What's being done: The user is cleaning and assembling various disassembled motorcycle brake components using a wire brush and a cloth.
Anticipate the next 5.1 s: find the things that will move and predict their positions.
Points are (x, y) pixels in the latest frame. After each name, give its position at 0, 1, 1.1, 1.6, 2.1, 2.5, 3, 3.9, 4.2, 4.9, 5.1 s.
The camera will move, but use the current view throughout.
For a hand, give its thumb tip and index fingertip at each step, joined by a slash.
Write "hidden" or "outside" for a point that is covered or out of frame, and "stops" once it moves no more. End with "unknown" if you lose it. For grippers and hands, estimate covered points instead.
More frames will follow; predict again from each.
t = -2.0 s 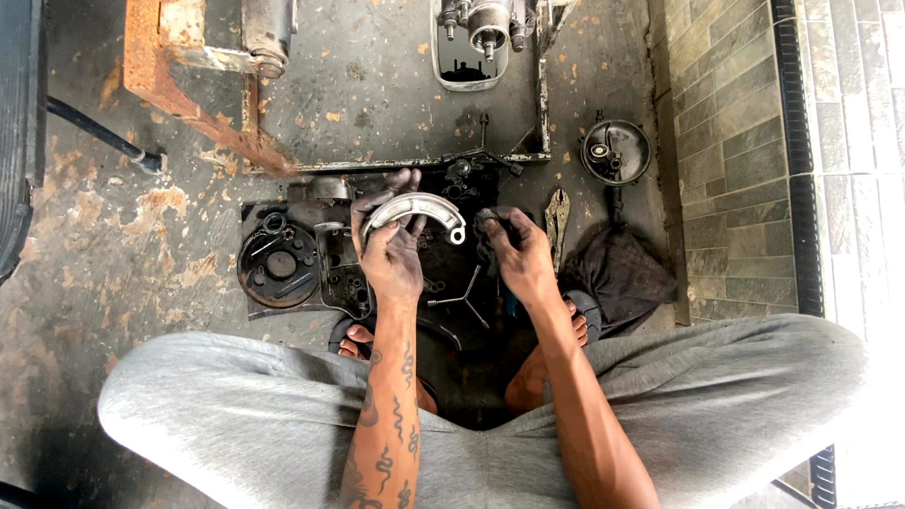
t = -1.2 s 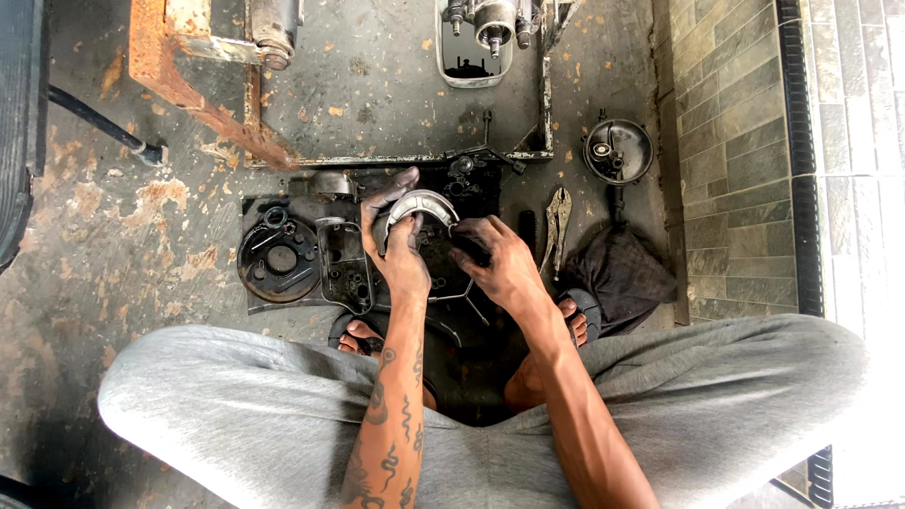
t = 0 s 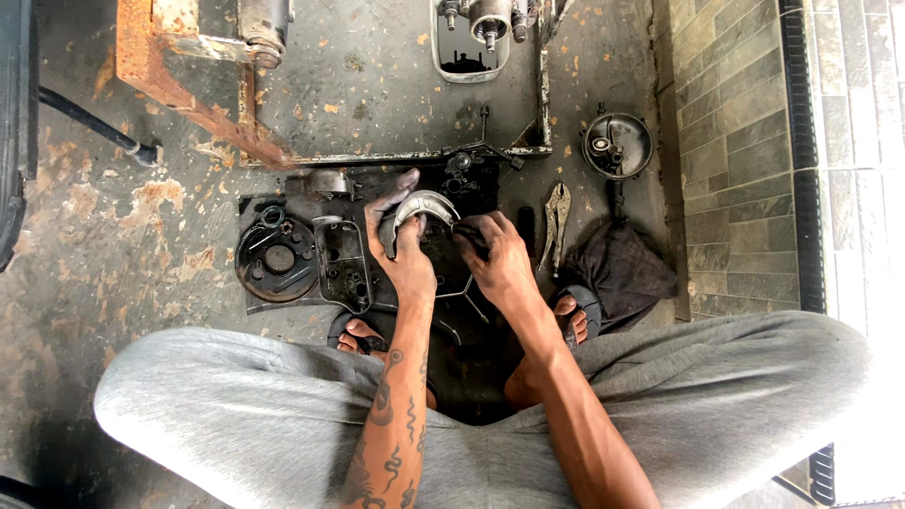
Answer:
silver curved brake shoe: (426, 204) (425, 210) (434, 214) (418, 203) (412, 205) (451, 238) (456, 261) (461, 260) (450, 279) (463, 254) (466, 260)
small dark cleaning cloth: (471, 235) (473, 232) (481, 233) (481, 234) (479, 238) (504, 221) (489, 223) (490, 232) (482, 236) (500, 228) (487, 233)
left hand: (416, 216)/(408, 195) (427, 215)/(426, 197) (442, 218)/(438, 206) (405, 214)/(391, 200) (390, 216)/(380, 197) (444, 206)/(452, 199) (469, 217)/(460, 177) (469, 199)/(476, 195) (459, 213)/(467, 205) (477, 207)/(475, 202) (476, 201)/(475, 196)
right hand: (457, 235)/(462, 225) (462, 232)/(464, 220) (464, 230)/(468, 226) (467, 231)/(467, 220) (460, 235)/(459, 225) (514, 201)/(513, 198) (483, 214)/(488, 199) (470, 223)/(483, 212) (474, 228)/(476, 228) (489, 233)/(496, 218) (477, 232)/(478, 221)

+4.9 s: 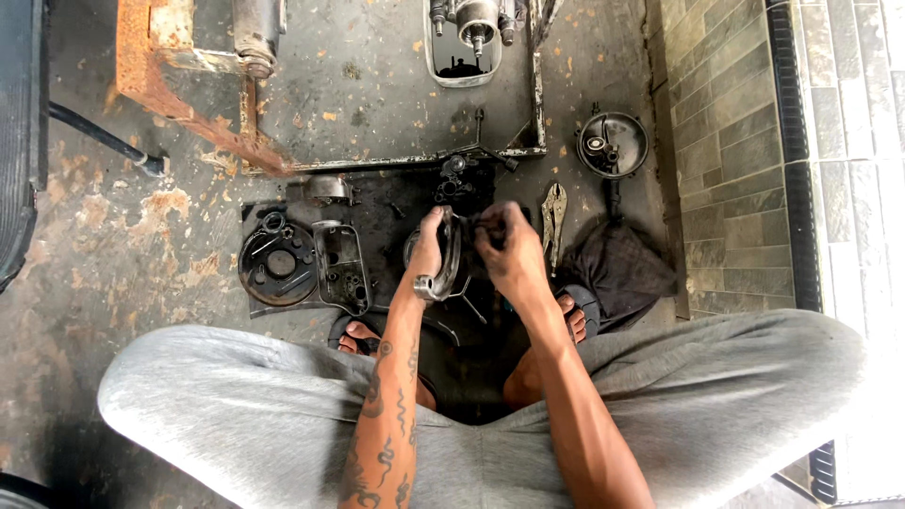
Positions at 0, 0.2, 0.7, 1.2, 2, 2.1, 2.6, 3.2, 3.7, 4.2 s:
silver curved brake shoe: (451, 254) (455, 261) (437, 263) (446, 241) (375, 234) (366, 247) (326, 281) (351, 276) (394, 284) (392, 275)
second curved brake shoe, grimy on one side: (410, 246) (410, 246) (410, 246) (410, 246) (410, 246) (410, 246) (410, 246) (448, 221) (451, 204) (434, 199)
small dark cleaning cloth: (488, 229) (475, 234) (454, 239) (499, 251) (521, 238) (504, 235) (474, 243) hidden hidden hidden
left hand: (461, 208)/(463, 203) (462, 202)/(464, 198) (434, 211)/(443, 206) (408, 198)/(391, 208) (347, 211)/(332, 204) (330, 222)/(319, 219) (289, 257)/(287, 258) (314, 243)/(317, 240) (368, 242)/(375, 246) (375, 234)/(377, 219)
right hand: (478, 234)/(485, 219) (465, 233)/(466, 222) (450, 261)/(444, 254) (506, 225)/(495, 217) (521, 232)/(516, 226) (503, 235)/(508, 226) (426, 286)/(430, 269) (464, 248)/(462, 239) (470, 220)/(468, 222) (459, 220)/(455, 209)

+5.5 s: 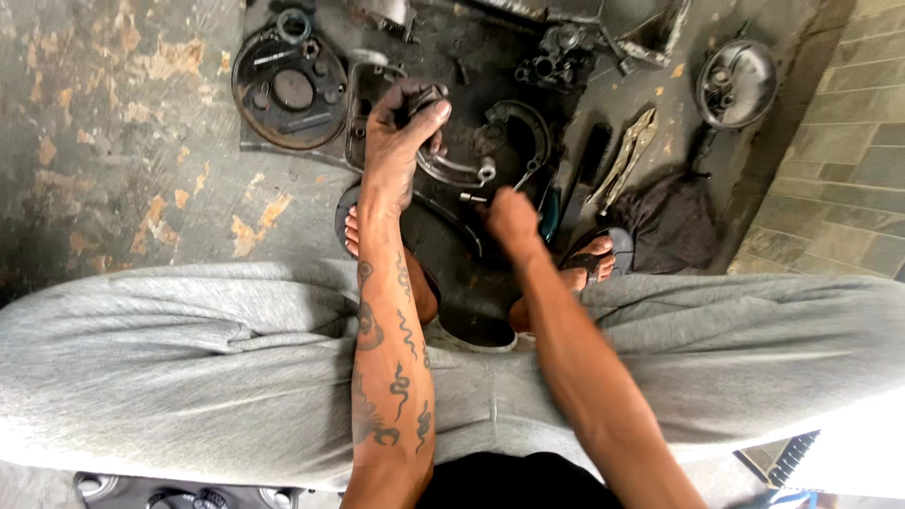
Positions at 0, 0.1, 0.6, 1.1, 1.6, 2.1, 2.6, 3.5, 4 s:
silver curved brake shoe: (440, 167) (443, 168) (469, 184) (535, 210) (535, 195) (549, 195) (567, 191) (580, 171) (525, 211)
left hand: (447, 106)/(438, 95) (446, 105)/(437, 95) (479, 106)/(477, 101) (598, 149)/(600, 103) (582, 137)/(582, 105) (594, 139)/(596, 106) (594, 134)/(594, 107) (596, 99)/(577, 104) (598, 127)/(595, 125)
right hand: (478, 208)/(500, 208) (478, 214)/(493, 211) (501, 176)/(503, 171) (600, 144)/(601, 121) (623, 131)/(631, 104) (642, 122)/(627, 103) (622, 124)/(610, 111) (646, 118)/(635, 111) (588, 140)/(619, 94)

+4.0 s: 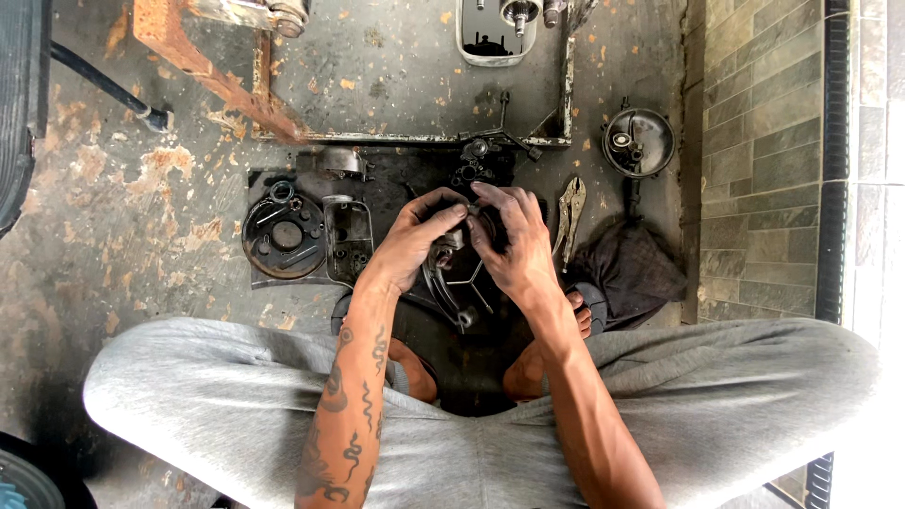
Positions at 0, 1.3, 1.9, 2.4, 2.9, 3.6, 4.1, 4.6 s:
silver curved brake shoe: (437, 283) (448, 296) (436, 292) (453, 250) (453, 254) (453, 249) (446, 251) (430, 223)
small metal clip: (472, 211) hidden hidden (470, 211) (460, 217) (434, 237) (427, 240) hidden
left hand: (471, 210)/(470, 209) (478, 221)/(475, 222) (470, 210)/(467, 221) (443, 182)/(448, 207) (443, 186)/(435, 217) (402, 180)/(426, 226) (390, 186)/(429, 226) (374, 203)/(415, 233)
right hand: (468, 221)/(473, 185) (476, 233)/(487, 234) (476, 225)/(469, 205) (477, 217)/(477, 203) (465, 224)/(467, 216) (434, 247)/(442, 227) (432, 252)/(438, 229) (429, 253)/(435, 234)

